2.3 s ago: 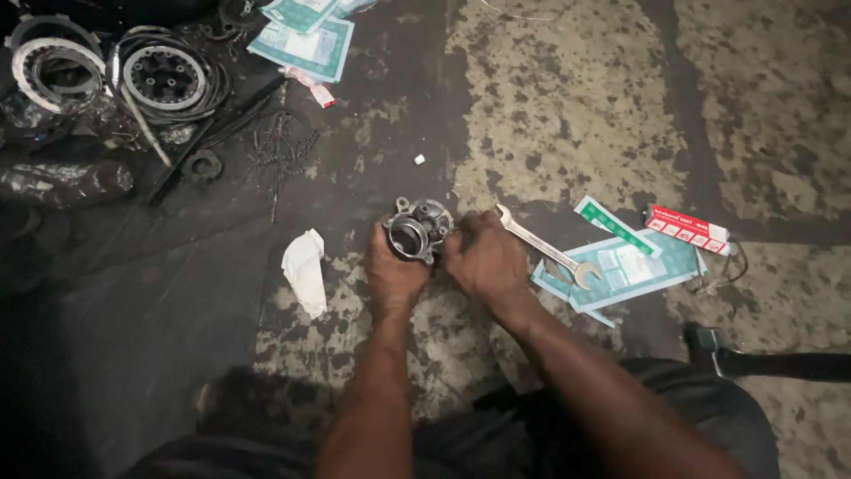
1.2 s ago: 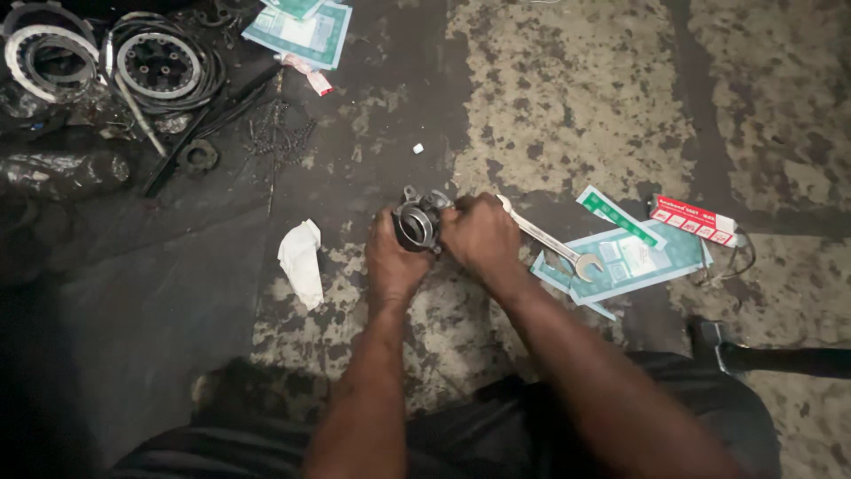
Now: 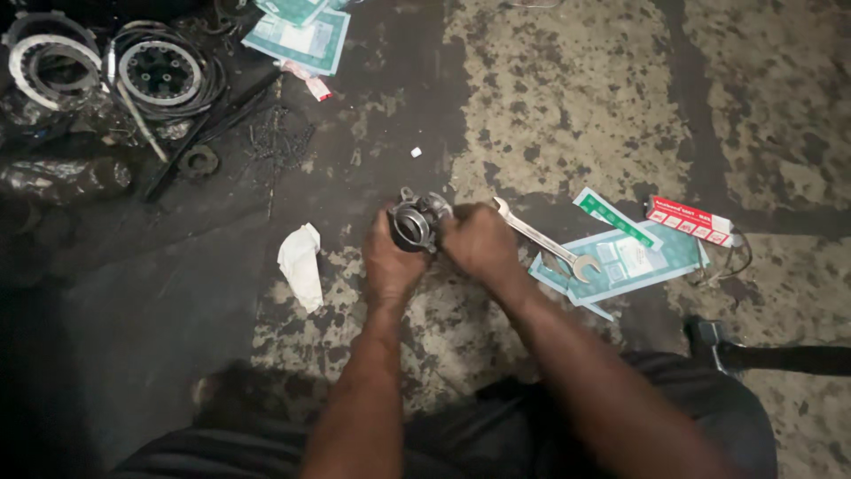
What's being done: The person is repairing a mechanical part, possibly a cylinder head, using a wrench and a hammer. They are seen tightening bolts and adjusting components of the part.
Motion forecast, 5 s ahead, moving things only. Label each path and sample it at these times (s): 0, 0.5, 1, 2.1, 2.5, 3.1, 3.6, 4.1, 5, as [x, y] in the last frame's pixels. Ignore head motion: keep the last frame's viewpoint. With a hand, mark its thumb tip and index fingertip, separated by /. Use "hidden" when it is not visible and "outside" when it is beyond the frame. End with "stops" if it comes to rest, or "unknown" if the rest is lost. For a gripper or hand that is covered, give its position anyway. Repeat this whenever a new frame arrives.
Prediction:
round cast metal housing: [419, 221] [417, 217] [400, 215] [406, 240] stops
thin metal ring: hidden hidden [463, 213] [451, 205] [450, 202] [438, 204] stops
left hand: [427, 233]/[393, 202] [429, 236]/[381, 202] [418, 242]/[381, 198] [418, 204]/[413, 211] [414, 199]/[411, 209] [414, 193]/[412, 203] [414, 192]/[413, 197] [418, 200]/[421, 204] [423, 214]/[420, 205]
right hand: [449, 215]/[451, 216] [448, 204]/[454, 198] [448, 189]/[453, 201] [424, 195]/[431, 190] [421, 208]/[434, 188] [440, 188]/[434, 176] [462, 177]/[454, 170] [441, 195]/[447, 189] [434, 219]/[441, 181]

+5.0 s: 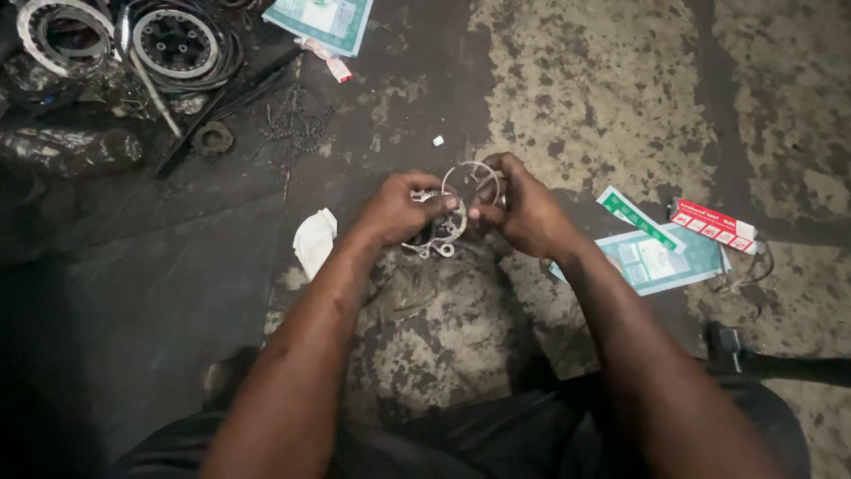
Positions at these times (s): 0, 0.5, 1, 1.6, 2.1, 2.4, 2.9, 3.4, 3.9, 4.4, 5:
round cast metal housing: [433, 224] [435, 222] [434, 217] [431, 216] [430, 210] [419, 206] [420, 205] [429, 217] stops
silver open-ended wrench: [569, 239] [569, 239] [569, 239] [569, 239] [569, 239] [569, 239] [569, 239] [547, 222] [525, 209] [521, 225] [517, 225]
thin metal ring: [471, 189] [466, 195] [460, 199] [458, 190] [459, 183] [478, 188] [535, 173] [523, 176] stops
left hand: [455, 205]/[449, 195] [449, 217]/[457, 192] [443, 209]/[452, 188] [439, 205]/[448, 184] [436, 201]/[446, 183] [425, 196]/[435, 176] [426, 197]/[413, 175] [429, 179]/[425, 196] stops
right hand: [468, 210]/[474, 170] [474, 216]/[472, 159] [472, 215]/[469, 158] [467, 209]/[475, 145] [467, 197]/[472, 138] [488, 206]/[484, 153] [530, 194]/[550, 158] [533, 237]/[543, 227] [519, 211]/[516, 178] [506, 206]/[496, 177] [487, 203]/[482, 182]

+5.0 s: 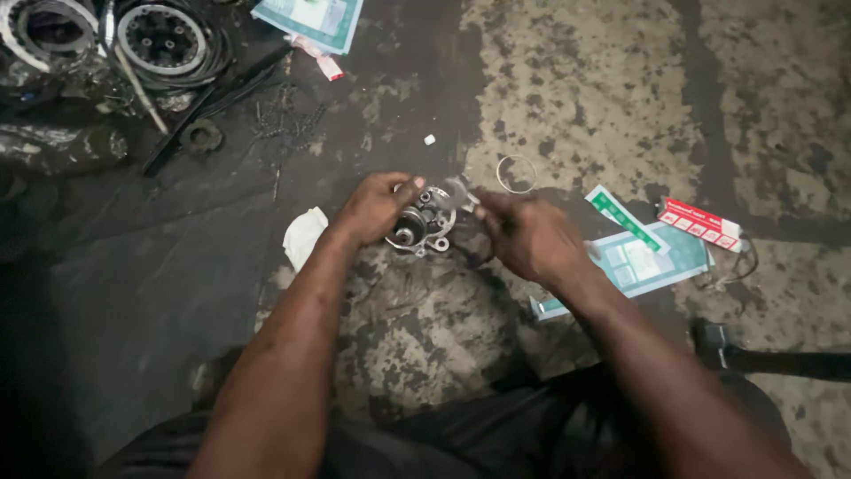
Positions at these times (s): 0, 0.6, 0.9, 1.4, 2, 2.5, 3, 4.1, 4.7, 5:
silver open-ended wrench: [512, 222] [527, 195] [525, 200] [522, 197] [517, 216] [524, 218] [521, 218] [529, 214] [521, 215] [521, 218]
right hand: [482, 200]/[477, 179] [497, 189]/[499, 168] [486, 183]/[487, 164] [484, 185]/[485, 169] [482, 205]/[485, 187] [482, 204]/[494, 192] [485, 210]/[490, 197] [487, 201]/[483, 180] [482, 186]/[482, 167] [488, 213]/[489, 198]

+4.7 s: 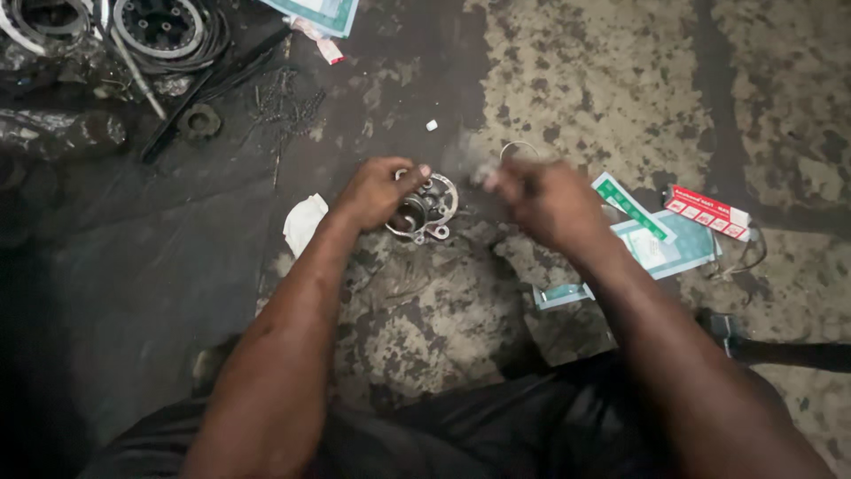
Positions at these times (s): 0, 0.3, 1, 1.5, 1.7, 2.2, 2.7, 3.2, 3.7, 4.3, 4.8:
silver open-ended wrench: [529, 198] [525, 204] [535, 191] [528, 193] [524, 192] [525, 189] [528, 188] [526, 189] [530, 186] [498, 219] [503, 218]
left hand: [427, 172]/[416, 182] [426, 169]/[418, 180] [415, 160]/[407, 172] [414, 162]/[403, 172] [410, 158]/[402, 171] [407, 159]/[400, 169] [407, 160]/[399, 168] [408, 161]/[395, 167] [411, 162]/[402, 173] [412, 160]/[407, 173] [418, 159]/[409, 169]
right hand: [487, 172]/[487, 154] [493, 201]/[494, 186] [499, 182]/[503, 163] [491, 183]/[490, 166] [485, 190]/[487, 175] [489, 180]/[494, 170] [487, 183]/[491, 171] [488, 183]/[494, 162] [489, 174]/[492, 158] [472, 208]/[476, 185] [473, 205]/[477, 187]

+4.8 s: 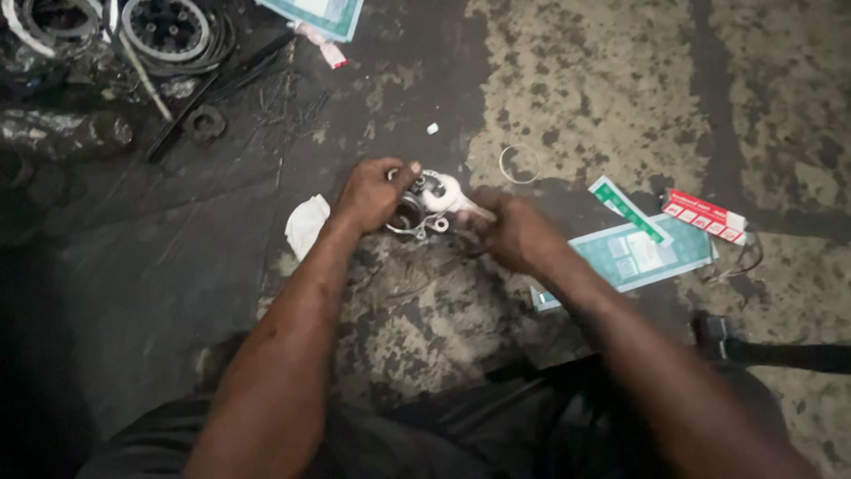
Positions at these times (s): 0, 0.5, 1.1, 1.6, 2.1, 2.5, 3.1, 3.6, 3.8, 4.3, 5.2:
silver open-ended wrench: [500, 221] [504, 220] [516, 210] [512, 213] [515, 218] [508, 222] [516, 218] [513, 217] [510, 216] [514, 215] [526, 201]
right hand: [470, 209]/[474, 191] [472, 207]/[474, 184] [480, 195]/[481, 173] [478, 196]/[480, 173] [485, 199]/[486, 176] [483, 195]/[481, 191] [472, 201]/[473, 177] [479, 199]/[477, 181] [482, 212]/[488, 206] [484, 198]/[488, 187] [487, 190]/[489, 177]

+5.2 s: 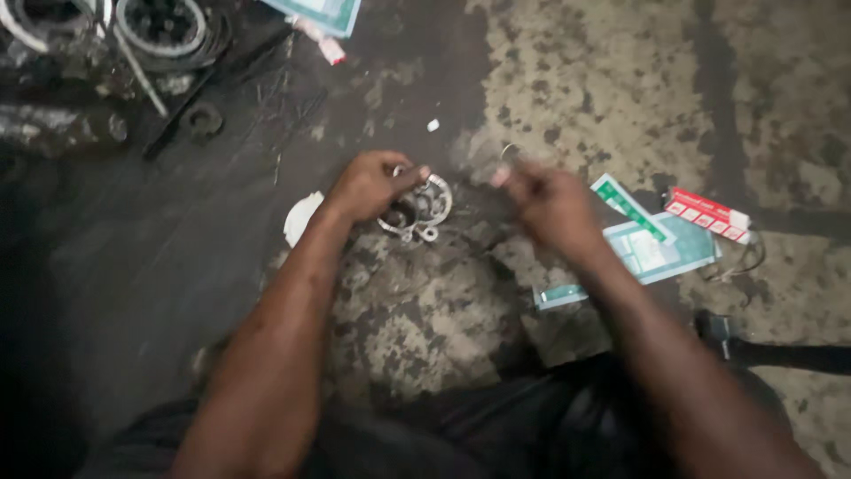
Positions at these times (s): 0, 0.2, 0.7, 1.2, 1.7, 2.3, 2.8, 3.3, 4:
silver open-ended wrench: [529, 198] [512, 223] [515, 221] [515, 220] [521, 216] [510, 220] [515, 216] [510, 217] [525, 198]
right hand: [490, 187]/[492, 175] [486, 211]/[483, 202] [480, 209]/[484, 187] [494, 203]/[484, 195] [489, 190]/[489, 174] [484, 205]/[485, 191] [482, 203]/[485, 182] [485, 198]/[485, 189] [485, 200]/[491, 185]

